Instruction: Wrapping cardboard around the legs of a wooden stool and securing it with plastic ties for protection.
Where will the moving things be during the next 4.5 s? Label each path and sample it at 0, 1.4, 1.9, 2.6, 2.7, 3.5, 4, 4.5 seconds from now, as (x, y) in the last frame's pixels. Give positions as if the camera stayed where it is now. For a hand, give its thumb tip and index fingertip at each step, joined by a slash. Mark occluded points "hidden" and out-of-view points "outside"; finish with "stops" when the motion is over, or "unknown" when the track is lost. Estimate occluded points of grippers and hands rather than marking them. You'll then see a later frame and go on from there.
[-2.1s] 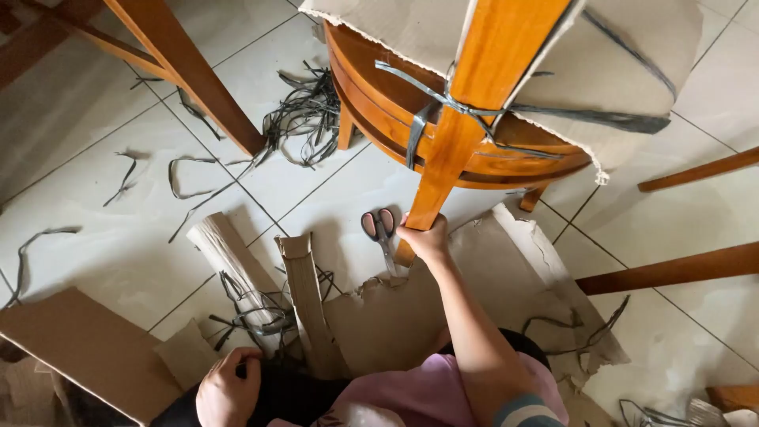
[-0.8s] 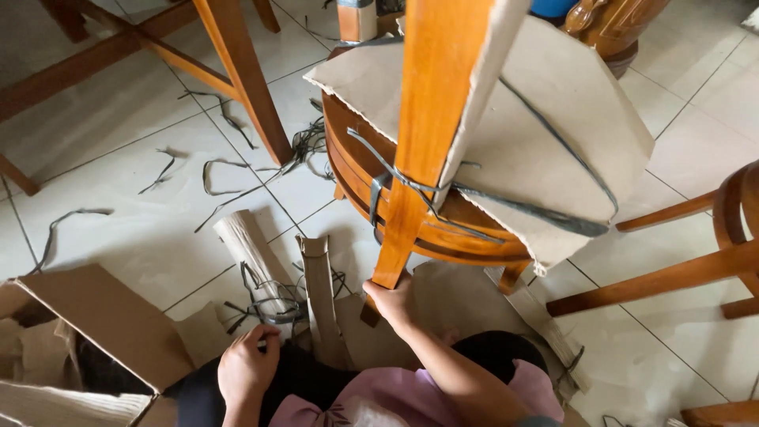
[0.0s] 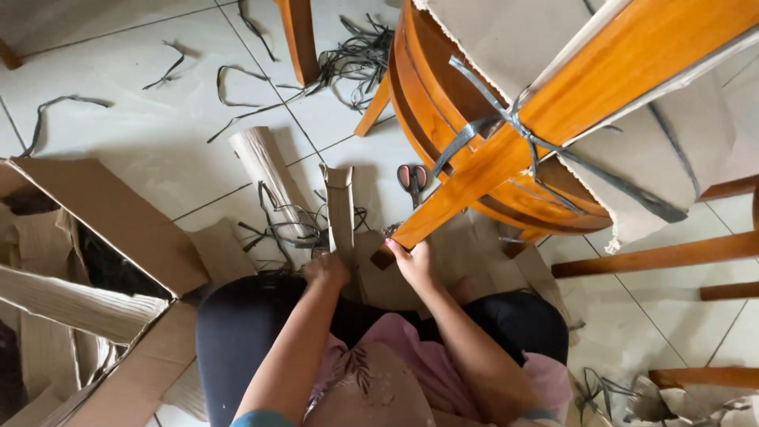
orange wooden stool with cardboard-covered seat: (534, 130) (517, 145) (525, 148) stops
long folded corrugated cardboard strip: (340, 219) (429, 236) (417, 233) (415, 240) stops
left hand: (340, 269)/(332, 266) (377, 284)/(388, 258) (371, 272)/(370, 255) (353, 262)/(359, 256) (350, 262)/(353, 251) (377, 305)/(375, 302) (373, 324)/(374, 331) (375, 318)/(375, 319)
right hand: (384, 243)/(397, 236) (402, 254)/(420, 237) (394, 251)/(416, 236) (392, 289)/(400, 279) (388, 296)/(394, 270) (386, 306)/(391, 303) (311, 274)/(306, 264) (328, 275)/(334, 273)

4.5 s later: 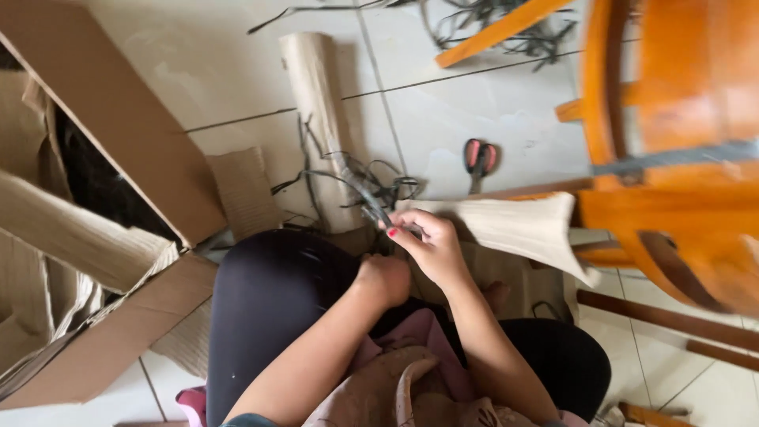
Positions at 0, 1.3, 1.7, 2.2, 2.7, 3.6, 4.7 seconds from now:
long folded corrugated cardboard strip: (504, 225) (518, 192) (525, 210) (534, 242) (583, 239) (643, 281) (643, 281)
dark grey plastic tie: (370, 202) (566, 235) (549, 223) (521, 201) (551, 211) (558, 269) (565, 283)
left hand: (398, 277)/(393, 276) (533, 208)/(513, 172) (545, 228)/(514, 188) (534, 186)/(546, 172) (541, 186)/(559, 165) (580, 273)/(567, 266) (589, 281)/(580, 280)
right hand: (383, 231)/(389, 229) (567, 249)/(566, 246) (569, 220)/(554, 222) (534, 215)/(538, 232) (540, 246)/(562, 251) (561, 262)/(566, 264) (574, 289)/(582, 286)

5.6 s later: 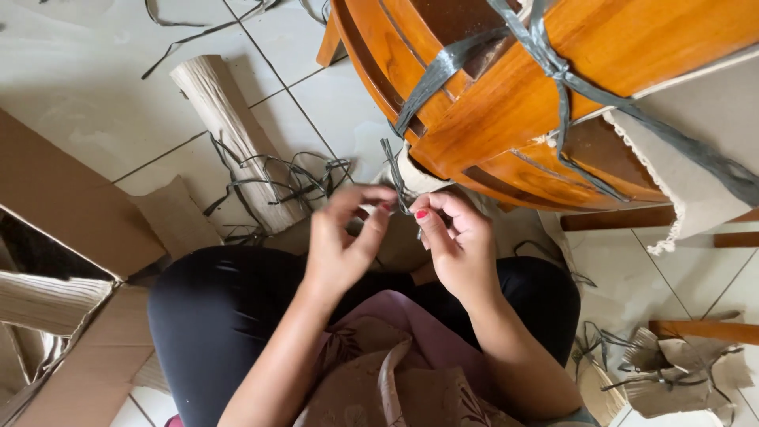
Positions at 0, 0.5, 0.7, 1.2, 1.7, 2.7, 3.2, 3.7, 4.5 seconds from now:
dark grey plastic tie: (401, 192) (389, 189) (390, 190) (404, 188) (407, 189) (424, 203) (422, 200) (416, 195) (420, 190)
left hand: (385, 208)/(392, 195) (392, 216)/(389, 212) (392, 218)/(398, 222) (350, 183)/(357, 190) (408, 194)/(407, 189) (422, 205)/(425, 199) (414, 208)/(422, 200) (409, 205)/(412, 200) (400, 212)/(397, 197)
right hand: (421, 208)/(412, 216) (414, 205)/(413, 200) (418, 197)/(416, 195) (444, 172)/(436, 186) (452, 173)/(449, 169) (433, 208)/(432, 199) (429, 198)/(428, 192) (432, 191)/(426, 202) (429, 185)/(425, 193)

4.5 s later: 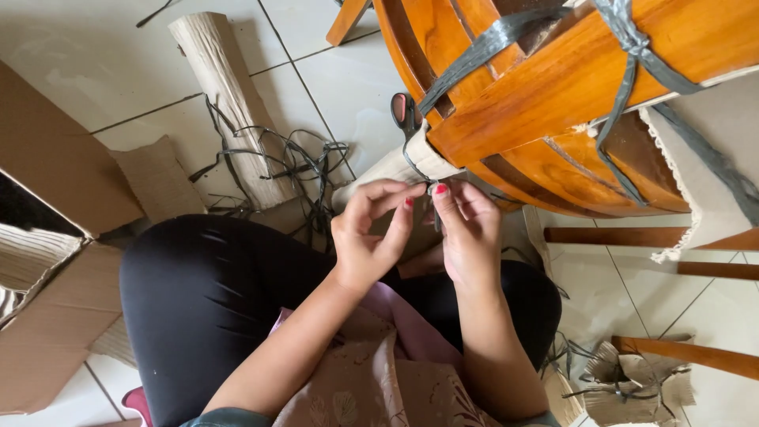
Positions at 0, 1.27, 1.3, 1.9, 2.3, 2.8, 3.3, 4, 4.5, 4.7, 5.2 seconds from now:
dark grey plastic tie: hidden hidden hidden hidden (309, 216) (293, 199) (368, 210) (394, 208) (449, 188) (447, 184) (370, 173)
left hand: (407, 202)/(406, 187) (411, 188)/(374, 183) (411, 188)/(373, 183) (375, 239)/(346, 206) (369, 306)/(371, 268) (377, 295)/(372, 280) (354, 189)/(352, 182) (352, 189)/(354, 192) (344, 182)/(336, 165) (361, 178)/(357, 135) (365, 182)/(364, 176)
right hand: (435, 181)/(431, 189) (445, 199)/(447, 200) (449, 199)/(449, 201) (396, 243)/(399, 237) (318, 227)/(310, 218) (306, 220)/(298, 212) (377, 241)/(382, 226) (439, 232)/(438, 227) (464, 192)/(457, 182) (435, 183)/(430, 183) (414, 185)/(407, 194)

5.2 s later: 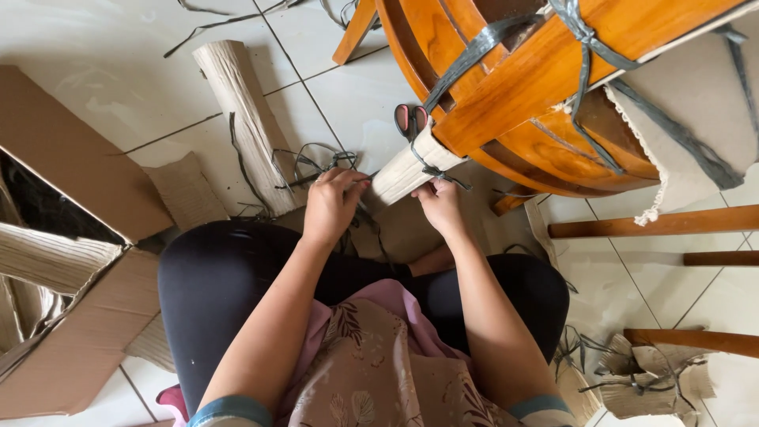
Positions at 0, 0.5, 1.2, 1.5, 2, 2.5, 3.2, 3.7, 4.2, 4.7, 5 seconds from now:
dark grey plastic tie: (372, 177) (386, 200) (399, 217) (394, 221) (396, 223) (391, 217) (385, 200) (393, 185) (396, 187) (404, 195) (403, 203)
left hand: (369, 184)/(367, 179) (389, 214)/(386, 208) (401, 223)/(394, 210) (400, 228)/(395, 216) (402, 235)/(391, 225) (385, 233)/(391, 223) (365, 189)/(380, 210) (374, 166)/(385, 175) (384, 180)/(389, 193) (406, 197)/(403, 193) (407, 200)/(402, 196)
right hand: (414, 186)/(408, 195) (422, 222)/(409, 228) (412, 222)/(409, 217) (394, 215)/(402, 211) (400, 212)/(407, 216) (402, 222)/(406, 237) (418, 204)/(435, 221) (422, 174)/(423, 188) (427, 203)/(435, 222) (418, 214)/(423, 238) (396, 219)/(399, 243)

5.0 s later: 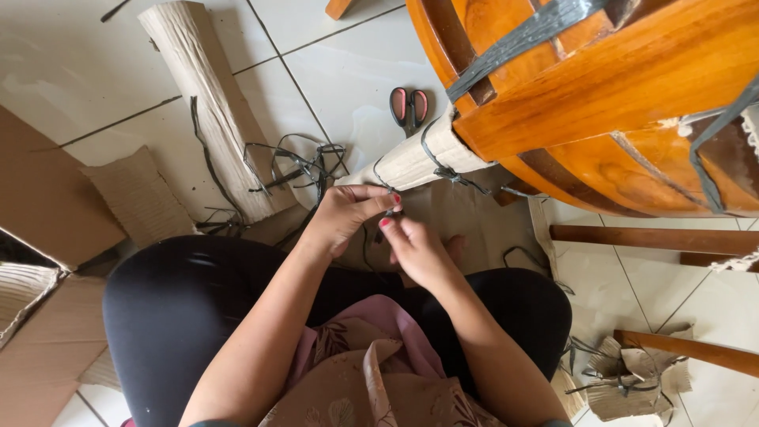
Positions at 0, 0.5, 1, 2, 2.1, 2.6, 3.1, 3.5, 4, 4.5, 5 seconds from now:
dark grey plastic tie: (393, 202) (394, 198) (388, 191) (388, 193) (388, 193) (390, 196) (383, 185) stops
dark grey plastic tie: hidden hidden hidden hidden hidden hidden hidden (330, 221) (328, 227) (373, 218) (381, 209)
left hand: (398, 201)/(392, 195) (395, 204)/(392, 195) (383, 210)/(383, 199) (382, 206)/(382, 199) (380, 203)/(381, 198) (376, 207)/(376, 201) (355, 183)/(356, 179) (369, 292)/(356, 290) (376, 291)/(360, 284) (396, 252)/(382, 224) (358, 189)/(360, 197)
right hand: (384, 221)/(387, 249) (399, 201)/(399, 195) (393, 199)/(397, 192) (397, 194)/(387, 202) (396, 194)/(389, 204) (403, 201)/(405, 198) (415, 183)/(412, 193) (343, 239)/(337, 234) (342, 222)/(331, 218) (394, 235)/(389, 220) (427, 237)/(421, 234)

